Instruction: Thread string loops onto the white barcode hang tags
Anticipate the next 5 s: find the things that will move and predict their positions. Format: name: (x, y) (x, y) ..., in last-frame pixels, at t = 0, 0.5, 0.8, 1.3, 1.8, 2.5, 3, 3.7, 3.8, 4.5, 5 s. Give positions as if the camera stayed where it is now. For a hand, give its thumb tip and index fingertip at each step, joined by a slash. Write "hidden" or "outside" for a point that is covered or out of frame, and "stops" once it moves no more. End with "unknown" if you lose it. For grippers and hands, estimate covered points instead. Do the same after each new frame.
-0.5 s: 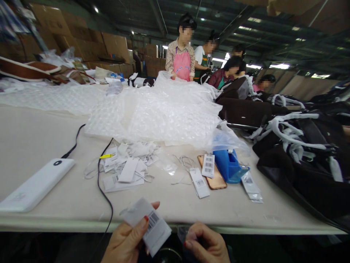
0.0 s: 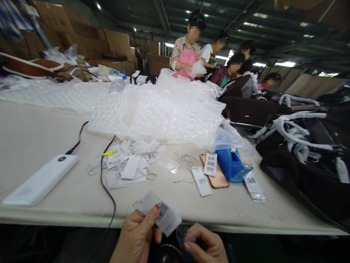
white barcode hang tag with string: (160, 212) (167, 212) (171, 214) (172, 216) (171, 218) (168, 220) (170, 221) (176, 225) (177, 227) (182, 243) (179, 245)
small clear plastic sleeve: (184, 238) (184, 242) (184, 245) (184, 245) (184, 246) (180, 242) (180, 241) (182, 238) (182, 239) (184, 251) (181, 251)
left hand: (163, 204)/(163, 215) (171, 208)/(170, 213) (173, 210)/(173, 220) (172, 213)/(172, 235) (170, 214)/(168, 243) (166, 215)/(163, 245) (169, 215)/(165, 246) (173, 215)/(172, 210) (168, 210)/(169, 212) (173, 219)/(173, 232) (176, 212)/(174, 222)
right hand: (185, 246)/(187, 251) (186, 248)/(186, 252) (185, 249)/(186, 251) (186, 247)/(186, 250) (186, 245)/(186, 247) (188, 237)/(185, 248) (186, 235)/(182, 247) (184, 230)/(180, 241) (184, 230)/(181, 243) (180, 227)/(176, 237) (178, 230)/(175, 240)

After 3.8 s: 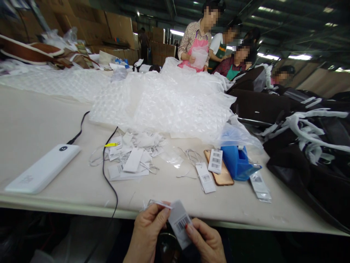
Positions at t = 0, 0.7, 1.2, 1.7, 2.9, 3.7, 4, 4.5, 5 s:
white barcode hang tag with string: (181, 224) (185, 240) (182, 242) (183, 244) (184, 253) (184, 251) (180, 253) (178, 255) (175, 255)
small clear plastic sleeve: (185, 235) (188, 247) (184, 247) (184, 248) (184, 257) (185, 256) (181, 257) (178, 259) (175, 259)
left hand: (172, 207)/(173, 208) (177, 216)/(177, 228) (180, 208)/(177, 218) (177, 207)/(174, 220) (179, 215)/(176, 227) (186, 229)/(182, 235) (184, 228)/(182, 235) stops
right hand: (188, 227)/(184, 239) (184, 224)/(179, 232) (182, 227)/(178, 236) (183, 225)/(178, 233) (182, 223)/(181, 231) (184, 223)/(183, 229) (188, 223)/(185, 225) (184, 224)/(185, 231) (186, 227)/(187, 236)

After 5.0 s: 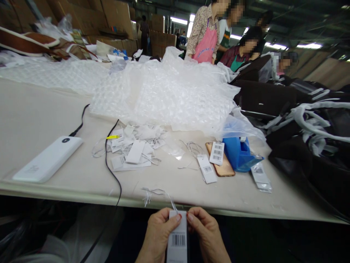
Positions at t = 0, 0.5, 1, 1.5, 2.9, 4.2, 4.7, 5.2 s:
white barcode hang tag with string: (178, 238) (180, 241) (182, 248) (184, 249) (177, 241) hidden hidden (196, 231)
small clear plastic sleeve: (178, 242) (180, 244) (183, 250) (184, 251) (176, 244) hidden hidden (195, 232)
left hand: (184, 214)/(181, 221) (187, 220)/(185, 225) (191, 228)/(192, 234) (189, 228)/(192, 230) (187, 230)/(186, 234) unknown
right hand: (188, 213)/(189, 222) (189, 217)/(190, 225) (193, 225)/(192, 231) (193, 225)/(193, 230) (186, 219)/(189, 229) (253, 147)/(250, 149) (259, 165)/(256, 170) (239, 201)/(240, 210)

